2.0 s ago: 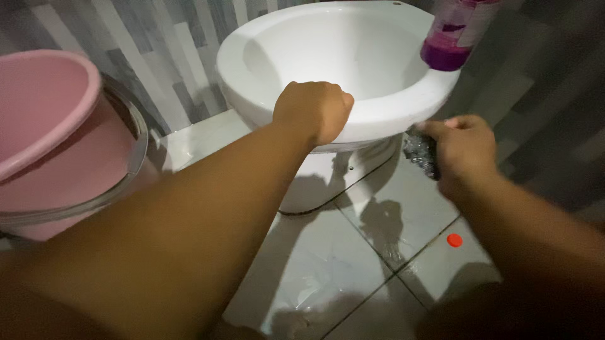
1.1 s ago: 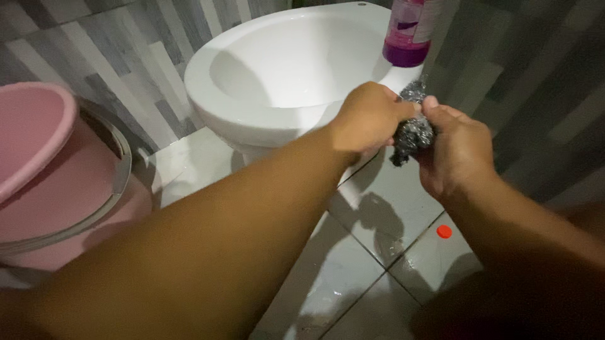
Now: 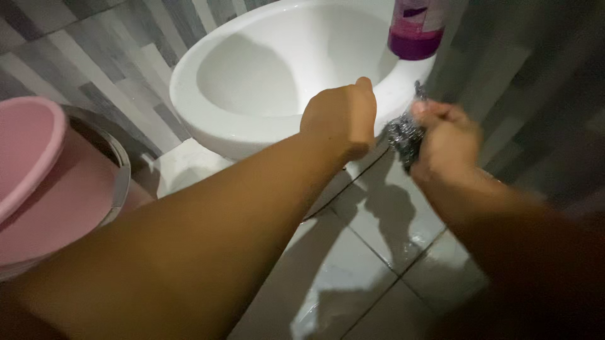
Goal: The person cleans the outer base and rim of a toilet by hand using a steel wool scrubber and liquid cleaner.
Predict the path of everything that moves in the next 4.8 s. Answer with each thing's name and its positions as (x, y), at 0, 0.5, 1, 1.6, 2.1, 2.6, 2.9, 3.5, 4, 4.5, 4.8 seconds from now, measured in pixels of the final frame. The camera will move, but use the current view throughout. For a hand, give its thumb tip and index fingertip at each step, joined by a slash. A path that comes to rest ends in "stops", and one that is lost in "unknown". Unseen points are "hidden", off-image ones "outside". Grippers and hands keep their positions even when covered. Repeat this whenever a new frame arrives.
steel wool scrubber: (406, 137) (416, 131) (392, 141) (417, 131) (379, 152) (402, 135) (397, 142) (397, 146) (373, 160) (424, 161) (405, 164)
left hand: (357, 132)/(357, 103) (359, 129)/(358, 104) (357, 127)/(356, 98) (343, 141)/(351, 102) (345, 138)/(347, 99) (342, 145)/(346, 106) (337, 147)/(342, 108) (337, 144)/(343, 106) (340, 146)/(347, 104) (376, 138)/(354, 105) (397, 98)/(368, 105)
right hand: (420, 105)/(424, 104) (429, 102)/(434, 99) (405, 113)/(410, 113) (405, 111)/(410, 109) (397, 122)/(400, 122) (421, 108)/(421, 104) (412, 114)/(415, 114) (412, 115)/(416, 112) (392, 128)/(395, 126) (441, 132)/(444, 131) (421, 136)/(427, 131)

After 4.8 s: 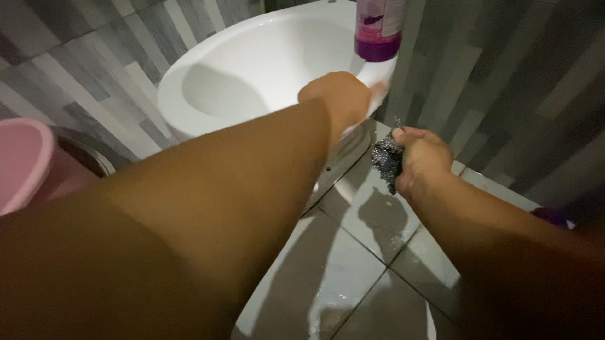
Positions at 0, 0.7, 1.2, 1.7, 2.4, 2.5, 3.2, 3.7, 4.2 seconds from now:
steel wool scrubber: (387, 159) (391, 136) (368, 130) (358, 147) (356, 149) (363, 147) (382, 154) (382, 141) (361, 147)
left hand: (371, 98)/(347, 106) (334, 96)/(317, 113) (316, 147)/(311, 114) (318, 146)/(314, 113) (317, 146)/(316, 112) (317, 147)/(316, 116) (367, 77)/(353, 91) (338, 86)/(332, 104) (334, 148)/(329, 107)
right hand: (399, 131)/(403, 127) (409, 112)/(407, 110) (382, 105)/(385, 102) (373, 113)/(380, 111) (370, 119)/(375, 119) (378, 114)/(380, 110) (395, 126)/(396, 126) (398, 108)/(397, 109) (371, 117)/(376, 117)

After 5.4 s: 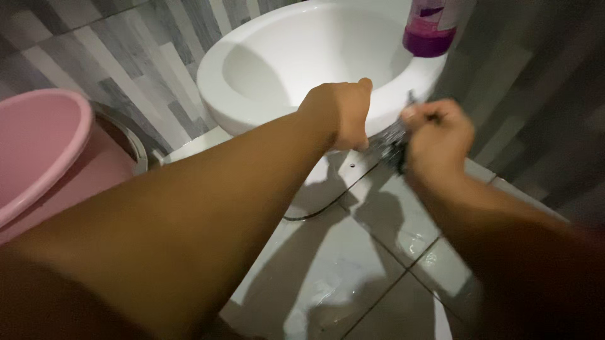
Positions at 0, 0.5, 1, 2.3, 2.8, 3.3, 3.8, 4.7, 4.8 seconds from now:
steel wool scrubber: (392, 144) (403, 137) (396, 138) (402, 137) (388, 144) (410, 128) (399, 133) (375, 158) (393, 150)
left hand: (358, 146)/(356, 103) (355, 147)/(354, 103) (358, 147)/(354, 103) (358, 148)/(353, 104) (357, 146)/(353, 102) (357, 147)/(350, 103) (355, 145)/(349, 103) (331, 141)/(339, 108) (331, 146)/(339, 108)
right hand: (406, 111)/(412, 110) (415, 103)/(422, 100) (411, 105)/(418, 103) (417, 97)/(423, 99) (408, 111)/(410, 112) (426, 95)/(430, 94) (417, 106)/(421, 103) (384, 124)/(388, 124) (407, 120)/(410, 121)

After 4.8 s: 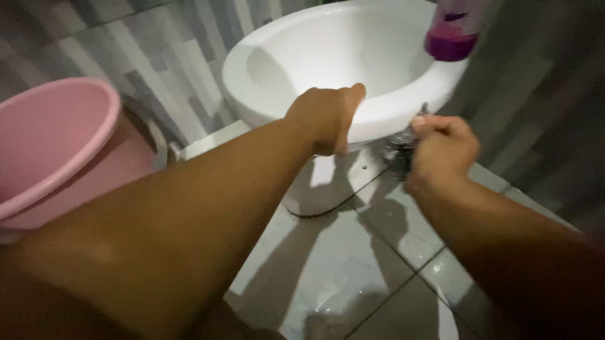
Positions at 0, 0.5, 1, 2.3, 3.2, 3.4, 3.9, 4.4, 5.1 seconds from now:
steel wool scrubber: (401, 152) (362, 162) (382, 153) (373, 156) (392, 154) (407, 161) (385, 158) (356, 165) (411, 163)
left hand: (340, 145)/(349, 108) (337, 149)/(345, 108) (336, 147)/(344, 107) (334, 145)/(344, 109) (373, 142)/(344, 104) (385, 102)/(348, 106) (357, 90)/(342, 115) (364, 97)/(343, 117) (419, 106)/(389, 104)
right hand: (416, 123)/(419, 124) (388, 130)/(389, 125) (397, 122)/(406, 120) (387, 122)/(392, 122) (402, 122)/(408, 122) (422, 122)/(428, 123) (398, 125)/(402, 123) (369, 135)/(374, 132) (427, 134)/(428, 133)

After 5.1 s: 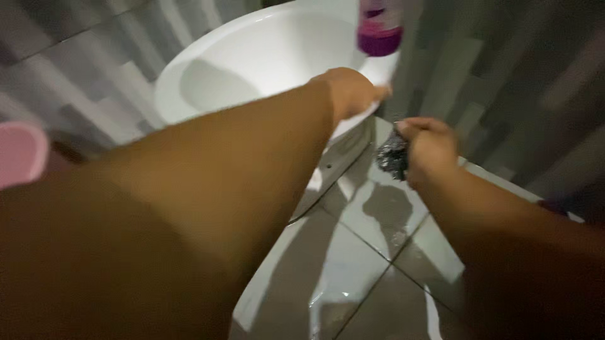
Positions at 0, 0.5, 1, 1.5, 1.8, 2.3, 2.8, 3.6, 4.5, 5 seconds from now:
steel wool scrubber: (392, 156) (402, 161) (387, 133) (347, 151) (343, 171) (335, 194) (272, 161) (266, 138) (273, 154) (281, 151)
left hand: (390, 100)/(363, 101) (347, 95)/(336, 108) (299, 103)/(293, 119) (299, 112)/(300, 115) (332, 127)/(317, 105) (309, 162)/(301, 152) (240, 135)/(244, 138) (234, 124)/(231, 119) (266, 138)/(252, 137) (261, 134)/(259, 151)
right hand: (403, 125)/(405, 124) (413, 132)/(414, 131) (400, 104)/(405, 102) (362, 113)/(365, 113) (346, 132)/(351, 132) (327, 165)/(327, 164) (284, 139)/(291, 136) (271, 145)/(275, 108) (281, 155)/(284, 110) (277, 157)/(284, 111)

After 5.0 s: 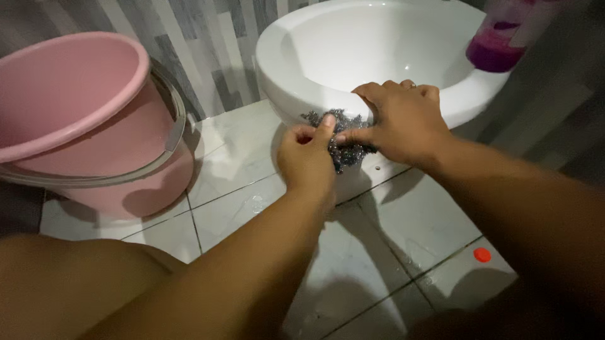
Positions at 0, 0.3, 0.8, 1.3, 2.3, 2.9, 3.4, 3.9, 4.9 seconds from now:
steel wool scrubber: (342, 139) (343, 144) (331, 134) (305, 135) (299, 92) (287, 111) (303, 104) (318, 95) (288, 117)
left hand: (329, 116)/(320, 133) (338, 122)/(306, 120) (344, 121)/(325, 132) (320, 131)/(296, 134) (320, 105)/(291, 73) (288, 99)/(278, 107) (322, 122)/(295, 104) (339, 108)/(307, 95) (285, 105)/(277, 103)
right hand: (339, 145)/(357, 99) (346, 137)/(350, 90) (343, 143)/(369, 109) (339, 145)/(359, 106) (343, 95)/(356, 113) (347, 95)/(358, 118) (346, 94)/(354, 117) (346, 94)/(357, 115) (345, 90)/(351, 109)

